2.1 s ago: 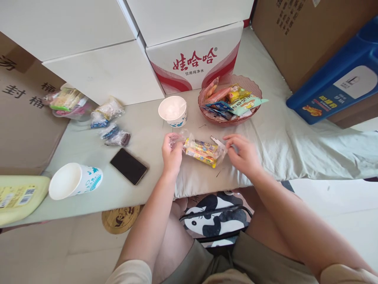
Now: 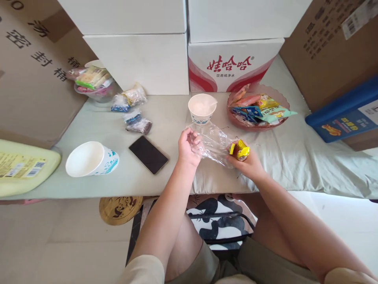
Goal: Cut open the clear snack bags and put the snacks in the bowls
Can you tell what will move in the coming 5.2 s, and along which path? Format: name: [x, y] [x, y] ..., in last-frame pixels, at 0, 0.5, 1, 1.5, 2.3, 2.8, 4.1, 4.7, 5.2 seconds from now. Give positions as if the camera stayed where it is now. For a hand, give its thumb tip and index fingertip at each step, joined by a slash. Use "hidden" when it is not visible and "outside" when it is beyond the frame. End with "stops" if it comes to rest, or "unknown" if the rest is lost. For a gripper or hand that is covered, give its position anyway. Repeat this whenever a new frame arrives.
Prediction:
yellow snack bars: [239, 150] [259, 146] [321, 102] [261, 103] stops
clear plastic wrap: [213, 144] [208, 145] [214, 145] [215, 143] [212, 151] [215, 158] [228, 148] [232, 146] [231, 145]
left hand: [193, 124]/[190, 134] [183, 126]/[182, 135] [186, 129]/[183, 137] [189, 129]/[186, 135] [193, 132]/[190, 138] [191, 131]/[189, 136] [205, 149]/[212, 145] [207, 149]/[208, 142] [203, 136]/[205, 142]
right hand: [226, 155]/[229, 148] [242, 146]/[246, 142] [297, 100]/[316, 97] [261, 102]/[261, 93] [238, 169]/[237, 170] [234, 166]/[230, 162] [249, 154]/[253, 151] [267, 147]/[270, 147] [266, 148]/[268, 148]

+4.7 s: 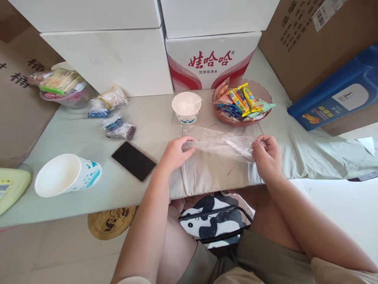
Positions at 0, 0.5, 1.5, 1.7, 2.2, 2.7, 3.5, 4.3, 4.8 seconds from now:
clear plastic wrap: [221, 144] [220, 143] [219, 144] [219, 144] [219, 145] [217, 147] [218, 146] [215, 140] [207, 154]
left hand: [196, 150]/[197, 143] [190, 137]/[193, 143] [196, 138]/[193, 145] [197, 142]/[194, 145] [195, 145]/[196, 148] [195, 145]/[196, 148] [191, 138]/[190, 141] [186, 143]/[186, 128] [183, 145]/[186, 132]
right hand: [254, 142]/[257, 142] [254, 143]/[255, 143] [252, 145]/[253, 144] [252, 145]/[252, 145] [249, 146]/[250, 147] [245, 149]/[246, 148] [251, 145]/[251, 142] [248, 148]/[251, 134] [223, 180]/[213, 176]

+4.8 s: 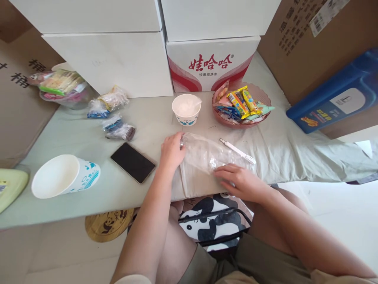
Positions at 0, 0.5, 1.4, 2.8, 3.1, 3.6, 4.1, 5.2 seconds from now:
clear plastic wrap: [207, 155] [220, 166] [230, 170] [214, 162] [216, 162] [216, 162] [216, 158] [222, 155]
left hand: [182, 146]/[185, 134] [205, 145]/[206, 129] [221, 154]/[221, 144] [214, 146]/[208, 137] [213, 145]/[206, 141] [211, 144]/[204, 141] [214, 143]/[206, 137] [216, 147]/[210, 148]
right hand: [222, 182]/[212, 178] [222, 159]/[223, 157] [233, 161]/[235, 158] [229, 156]/[228, 147] [230, 153]/[231, 152] [236, 152]/[235, 151] [227, 162]/[224, 158] [229, 154]/[229, 158]

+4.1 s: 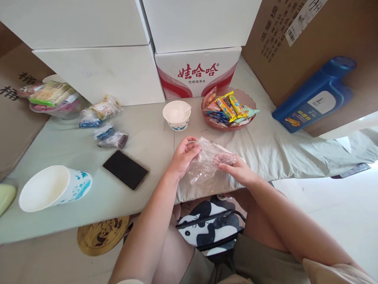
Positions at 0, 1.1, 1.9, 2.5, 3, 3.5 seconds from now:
clear plastic wrap: [207, 161] [213, 158] [214, 159] [222, 152] [217, 158] [217, 153]
left hand: [203, 147]/[197, 141] [207, 150]/[202, 151] [207, 149]/[203, 150] [212, 159]/[207, 163] [202, 149]/[204, 155] [215, 159]/[212, 151]
right hand: [217, 164]/[215, 161] [219, 157]/[219, 160] [222, 152]/[222, 157] [220, 155]/[223, 143] [236, 147]/[231, 150] [214, 159]/[218, 159]

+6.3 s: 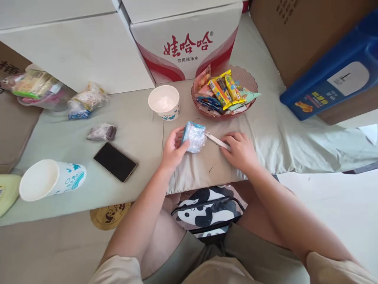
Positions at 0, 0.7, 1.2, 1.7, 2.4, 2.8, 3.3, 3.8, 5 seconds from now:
white utility knife: [220, 142] [206, 141] [219, 138] [213, 136] [218, 138] stops
blue snack packet: [194, 136] [188, 138] [183, 139] [197, 151] [195, 151] [195, 152] [195, 152] [193, 153] [200, 154]
clear plastic wrap: [196, 138] [190, 139] [185, 137] [197, 150] [195, 148] [196, 149] [196, 150] [193, 150] [191, 148]
left hand: [191, 141]/[185, 129] [195, 145]/[186, 136] [185, 144]/[174, 128] [188, 148]/[189, 148] [195, 155]/[195, 154] [198, 158]/[197, 151] [192, 150]/[194, 153] [185, 141]/[183, 144] [175, 134]/[179, 137]
right hand: [223, 146]/[221, 141] [210, 147]/[207, 153] [221, 142]/[217, 138] [216, 144]/[212, 142] [208, 153]/[203, 151] [209, 153]/[204, 152] [208, 154]/[203, 154] [208, 154]/[204, 154] [202, 157]/[200, 142]

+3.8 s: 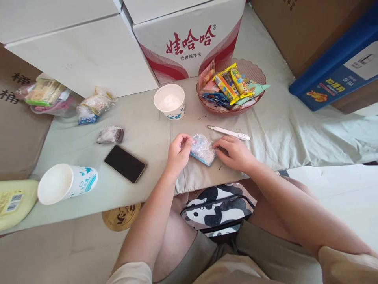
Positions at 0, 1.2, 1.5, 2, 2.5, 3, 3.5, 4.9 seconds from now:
blue snack packet: [202, 150] [210, 151] [211, 152] [205, 150] [196, 144] [200, 139] [201, 140] [203, 142]
clear plastic wrap: [201, 147] [200, 145] [201, 146] [198, 142] [194, 142] [199, 136] [197, 137] [201, 139]
left hand: [193, 138]/[191, 142] [183, 132]/[187, 134] [200, 145]/[188, 130] [190, 139]/[183, 140] [173, 134]/[168, 138] [169, 136]/[162, 136] [185, 142]/[189, 137] [199, 147]/[202, 146]
right hand: [217, 150]/[213, 151] [211, 153]/[209, 138] [215, 148]/[212, 137] [217, 149]/[210, 146] [222, 147]/[219, 148] [241, 135]/[235, 137] [216, 147]/[211, 142] [213, 153]/[208, 146]

